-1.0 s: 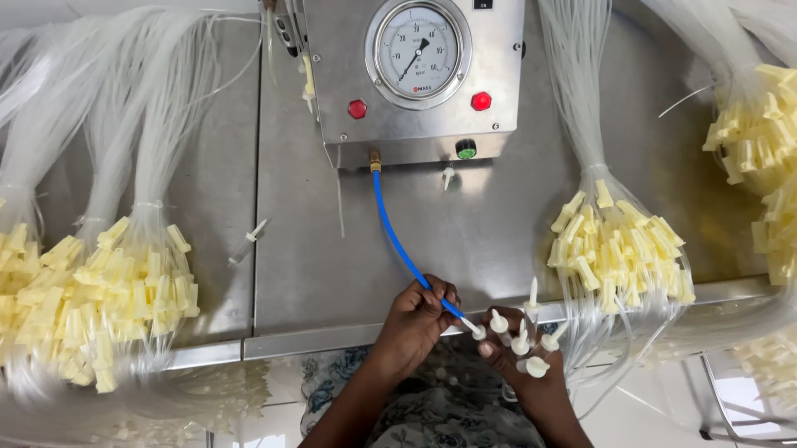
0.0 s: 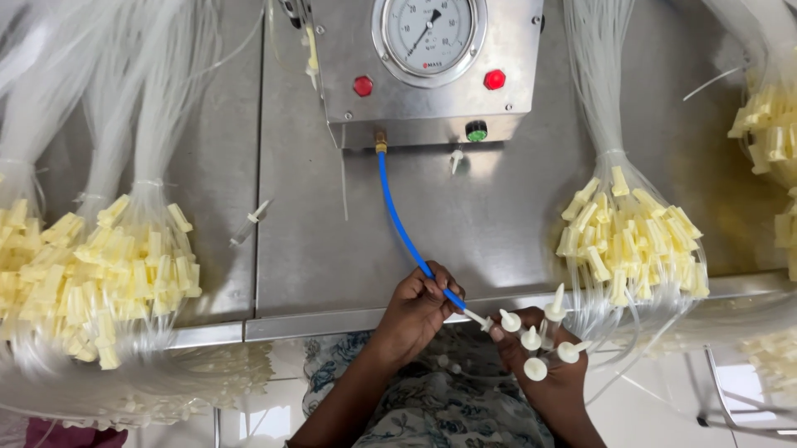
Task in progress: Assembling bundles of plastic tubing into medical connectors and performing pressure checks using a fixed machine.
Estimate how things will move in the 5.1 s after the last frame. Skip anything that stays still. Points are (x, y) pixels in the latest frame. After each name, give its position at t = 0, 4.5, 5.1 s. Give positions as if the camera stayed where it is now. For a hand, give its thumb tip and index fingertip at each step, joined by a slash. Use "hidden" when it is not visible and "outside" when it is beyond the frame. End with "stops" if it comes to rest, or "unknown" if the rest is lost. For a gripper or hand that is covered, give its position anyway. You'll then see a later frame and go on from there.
bunch of clear tubes with white spike connectors: (533, 337) (586, 327) (556, 328)
right hand: (496, 332)/(499, 323) (553, 326)/(563, 305) (511, 330)/(516, 310)

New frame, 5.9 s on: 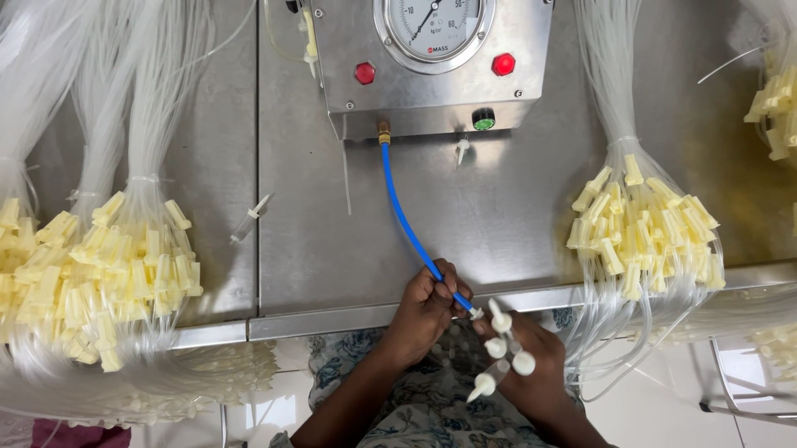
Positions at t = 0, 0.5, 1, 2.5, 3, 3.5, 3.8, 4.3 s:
bunch of clear tubes with white spike connectors: (501, 351) (589, 363) hidden hidden hidden (490, 361) (513, 317) (536, 355)
right hand: (478, 338)/(486, 322) (539, 383)/(539, 377) unknown

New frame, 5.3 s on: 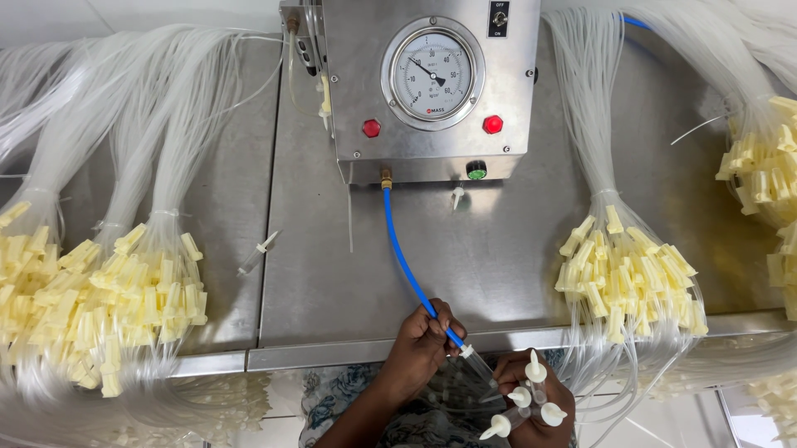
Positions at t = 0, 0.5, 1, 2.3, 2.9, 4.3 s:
bunch of clear tubes with white spike connectors: hidden hidden hidden (574, 404) (604, 386) (539, 432)

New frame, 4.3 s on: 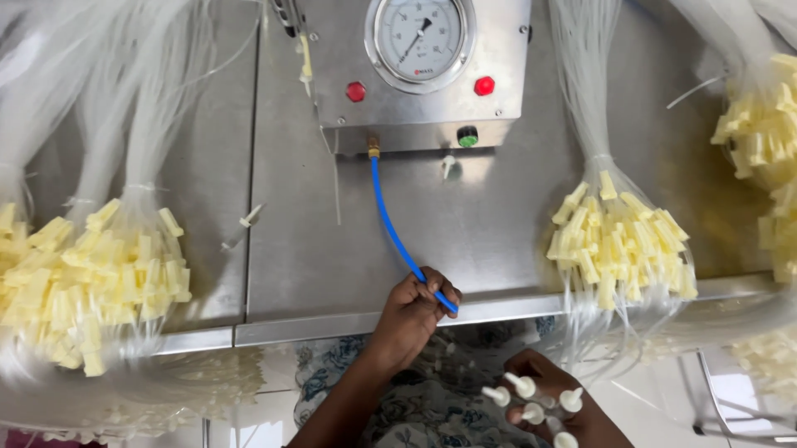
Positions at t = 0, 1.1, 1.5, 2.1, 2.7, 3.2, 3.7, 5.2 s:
bunch of clear tubes with white spike connectors: (536, 401) (560, 324) (539, 324) (505, 309) (576, 370) (552, 357) hidden (560, 360)
left hand: (438, 287)/(432, 295) (440, 280)/(442, 289) (438, 278)/(448, 286) (442, 282)/(446, 289) (444, 288)/(441, 293) (445, 293)/(441, 296) stops
right hand: (517, 397)/(508, 386) (536, 332)/(532, 323) (508, 332)/(504, 320) (475, 324)/(476, 301) (532, 362)/(525, 350) outside unknown

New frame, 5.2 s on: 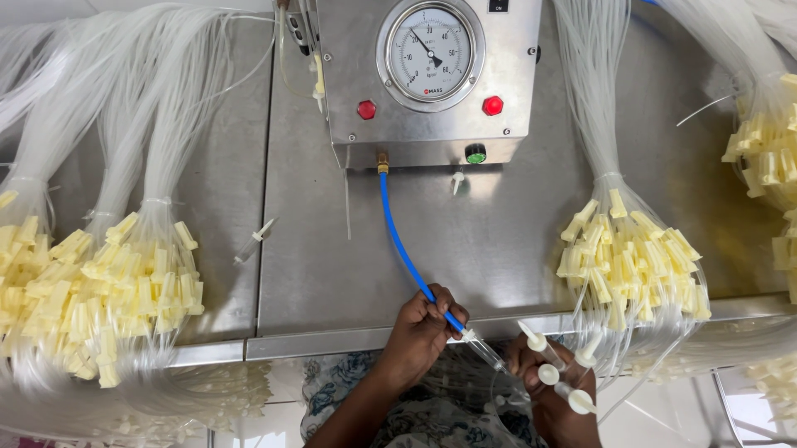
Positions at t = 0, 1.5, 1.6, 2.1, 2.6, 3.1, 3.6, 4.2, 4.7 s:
bunch of clear tubes with white spike connectors: (559, 370) (488, 353) (501, 349) (525, 371) (510, 358) (473, 379) (542, 361) (563, 395) (549, 385)
right hand: (523, 373)/(526, 375) (492, 381)/(489, 330) (491, 371)/(485, 339) (501, 384)/(491, 366) (483, 369)/(477, 343) (470, 355)/(480, 331) (508, 365)/(501, 344) (516, 370)/(525, 377) (509, 364)/(514, 372)

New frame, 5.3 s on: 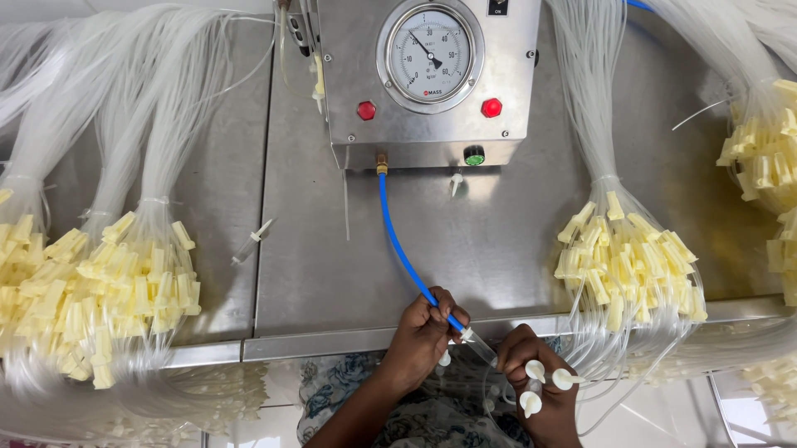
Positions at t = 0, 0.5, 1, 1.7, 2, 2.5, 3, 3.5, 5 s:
bunch of clear tubes with white spike connectors: (540, 385) (539, 384) (546, 384) (571, 397) (576, 400) (579, 401) (579, 398) (491, 370) (505, 353)
right hand: (501, 366)/(507, 369) (500, 369)/(506, 371) (506, 374)/(516, 378) (521, 378)/(519, 373) (528, 379)/(523, 381) (528, 388)/(525, 381) (523, 393)/(529, 382) (492, 377)/(487, 330) (489, 351)/(483, 378)

